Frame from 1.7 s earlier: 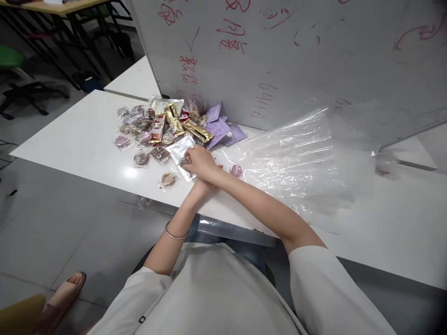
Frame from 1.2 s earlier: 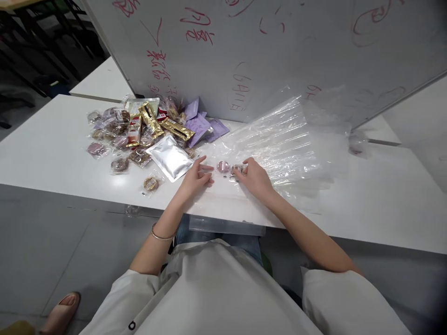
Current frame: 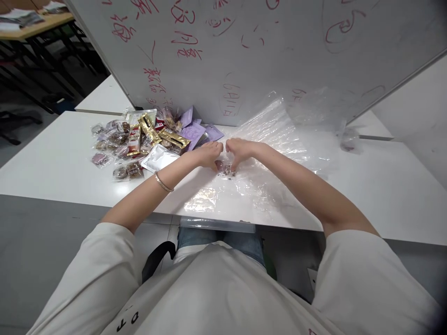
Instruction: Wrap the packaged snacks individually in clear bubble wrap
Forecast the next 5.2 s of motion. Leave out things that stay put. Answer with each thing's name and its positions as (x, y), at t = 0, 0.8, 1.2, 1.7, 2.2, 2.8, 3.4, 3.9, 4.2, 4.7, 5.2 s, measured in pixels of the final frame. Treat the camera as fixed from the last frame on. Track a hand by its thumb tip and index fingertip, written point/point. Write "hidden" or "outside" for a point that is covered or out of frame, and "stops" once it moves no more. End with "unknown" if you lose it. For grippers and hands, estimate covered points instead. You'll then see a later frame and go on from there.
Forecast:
brown snack in clear packet: (228, 169) (230, 170) (230, 169) hidden hidden (228, 172) (227, 172) (225, 171) (226, 174) (225, 176) (225, 179)
round purple snack in clear packet: (219, 166) hidden hidden hidden (215, 169) (215, 171) (210, 170) (214, 171) (214, 173) (212, 176) (211, 178)
clear plastic wrap sheet: (220, 186) (220, 189) (218, 191) (218, 188) (221, 189) (219, 186) (219, 185) (219, 182) (218, 186) (219, 171) (219, 182)
left hand: (216, 170)/(222, 154) (218, 173)/(220, 161) (217, 173)/(218, 164) (218, 183)/(218, 174) (217, 198)/(214, 184) (212, 177)/(217, 163) (209, 176)/(204, 170) (206, 178)/(206, 173) (208, 179)/(207, 171) (202, 172)/(205, 171) (207, 184)/(205, 174)
right hand: (230, 171)/(227, 153) (228, 172)/(233, 168) (229, 178)/(232, 169) (233, 173)/(221, 167) (227, 178)/(219, 164) (224, 183)/(227, 163) (234, 178)/(236, 172) (236, 170)/(232, 172) (235, 182)/(233, 172) (236, 172)/(232, 169) (233, 191)/(234, 179)

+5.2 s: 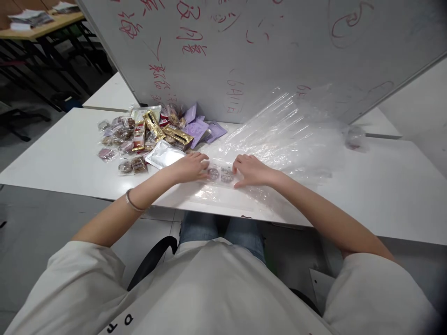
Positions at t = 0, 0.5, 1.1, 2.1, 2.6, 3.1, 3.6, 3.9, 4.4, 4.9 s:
brown snack in clear packet: (227, 175) (227, 173) (226, 170) (237, 162) (231, 170) (227, 181) hidden hidden hidden hidden
round purple snack in clear packet: (213, 174) (212, 172) (214, 169) (219, 161) (216, 170) (213, 180) hidden hidden hidden hidden
clear plastic wrap sheet: (221, 179) (221, 173) (220, 173) (223, 162) (221, 170) (219, 182) (228, 192) (222, 193) (222, 183) (225, 179)
left hand: (210, 180)/(207, 169) (206, 175)/(198, 173) (209, 176)/(205, 168) (208, 163)/(203, 157) (200, 167)/(201, 168) (203, 192)/(204, 178) (229, 197)/(233, 182) (223, 207)/(233, 195) (225, 215)/(230, 208) (228, 218)/(232, 198)
right hand: (235, 186)/(236, 175) (237, 177)/(245, 177) (238, 179)/(236, 176) (248, 171)/(243, 163) (242, 173)/(244, 171) (241, 188)/(243, 180) (246, 196)/(233, 183) (241, 211)/(228, 214) (234, 206)/(232, 208) (229, 192)/(237, 191)

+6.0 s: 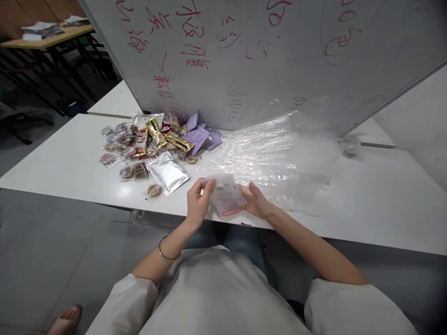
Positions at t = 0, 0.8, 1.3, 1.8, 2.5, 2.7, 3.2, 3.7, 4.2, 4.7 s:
clear plastic wrap sheet: (226, 195) (382, 147) (364, 135) (351, 145) (358, 145) stops
silver foil pouch with green front: (168, 173) (168, 173) (168, 173) (168, 173) (168, 173) (172, 172) (178, 174) (176, 176) (175, 171) (177, 171)
clear plastic wrap sheet: hidden hidden hidden hidden hidden hidden hidden (247, 162) (254, 162) (258, 167)
left hand: (213, 181)/(214, 189) (201, 197)/(200, 185) (201, 203)/(208, 198) (202, 203)/(208, 199) (193, 184)/(179, 170) (185, 184)/(187, 178) (198, 183)/(185, 167) (188, 185)/(186, 172) (187, 183)/(184, 167) (189, 183)/(186, 167)
right hand: (239, 185)/(219, 187) (402, 132)/(388, 132) (343, 127)/(350, 121) (343, 140)/(352, 134) (269, 177)/(266, 155) (244, 190)/(242, 173) (244, 181)/(246, 159) (263, 162)/(264, 154) (284, 154)/(285, 160) (288, 165)/(292, 170)

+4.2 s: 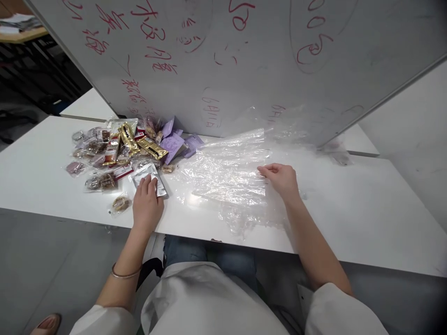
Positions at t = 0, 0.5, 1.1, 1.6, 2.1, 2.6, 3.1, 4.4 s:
silver foil pouch with green front: (148, 181) (151, 183) (150, 183) (141, 192) (233, 198) (219, 197) (213, 172) (229, 213)
clear plastic wrap sheet: (229, 174) (231, 180) (234, 185) (232, 187) (244, 196) (244, 188) (230, 191) (227, 201)
left hand: (159, 195)/(157, 178) (161, 195)/(159, 178) (159, 195)/(157, 179) (149, 195)/(148, 178) (222, 187)/(215, 182) (208, 179)/(207, 179) (202, 160)/(198, 165) (217, 200)/(219, 188)
right hand: (258, 167)/(260, 172) (261, 179)/(267, 184) (270, 183)/(267, 187) (263, 183)/(260, 184) (270, 189)/(262, 170) (282, 189)/(275, 163) (252, 204)/(246, 204) (234, 225)/(228, 203)

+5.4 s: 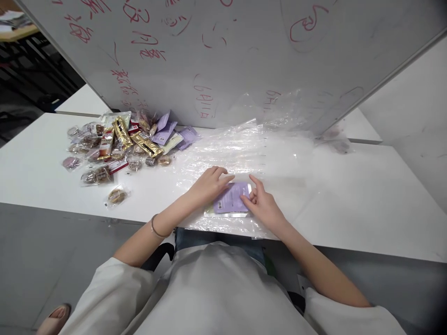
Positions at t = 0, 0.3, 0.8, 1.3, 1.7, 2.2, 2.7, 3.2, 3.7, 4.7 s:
silver foil pouch with green front: (229, 201) (229, 201) (229, 201) (225, 193) (224, 194) (223, 193) (229, 198) (230, 197) (231, 180) (234, 162)
purple sachet: (232, 197) (227, 198) (228, 209) hidden hidden hidden hidden hidden (231, 180) (241, 165)
clear plastic wrap sheet: (223, 191) (223, 191) (223, 201) (225, 197) (224, 196) (225, 197) (229, 199) (229, 200) (231, 182) (232, 162)
left hand: (231, 189)/(236, 182) (224, 230)/(231, 192) (219, 236)/(230, 203) unknown
right hand: (241, 196)/(248, 175) (235, 225)/(232, 196) (241, 234)/(236, 238) (239, 175)/(238, 180) (239, 173)/(237, 177) (241, 172)/(241, 179) (243, 174)/(245, 179) (240, 210)/(229, 195) (237, 178)/(241, 175) (243, 169)/(247, 159)

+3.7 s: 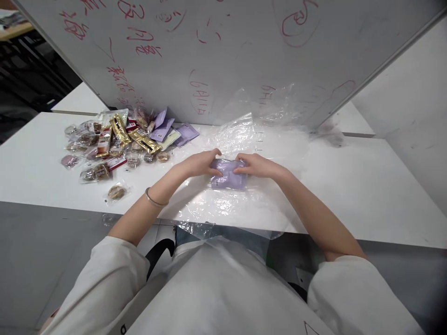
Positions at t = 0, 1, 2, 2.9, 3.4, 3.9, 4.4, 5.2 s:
silver foil pouch with green front: (228, 174) (230, 156) (247, 191) hidden hidden hidden hidden hidden
purple sachet: (228, 174) (236, 158) (254, 188) (327, 143) (335, 142) (332, 134) (328, 127) (328, 127)
clear plastic wrap sheet: (228, 177) (228, 156) (257, 194) (327, 145) (335, 143) (332, 135) (328, 127) (328, 127)
left hand: (221, 176)/(223, 162) (233, 205)/(237, 190) (239, 168)/(231, 178) (209, 173)/(213, 171) (205, 175)/(210, 174) (204, 174)/(209, 173) (221, 208)/(228, 193) (232, 213)/(235, 193)
right hand: (234, 172)/(238, 169) (239, 163)/(243, 153) (251, 189)/(251, 178) (313, 152)/(321, 146) (326, 147)/(325, 139) unknown

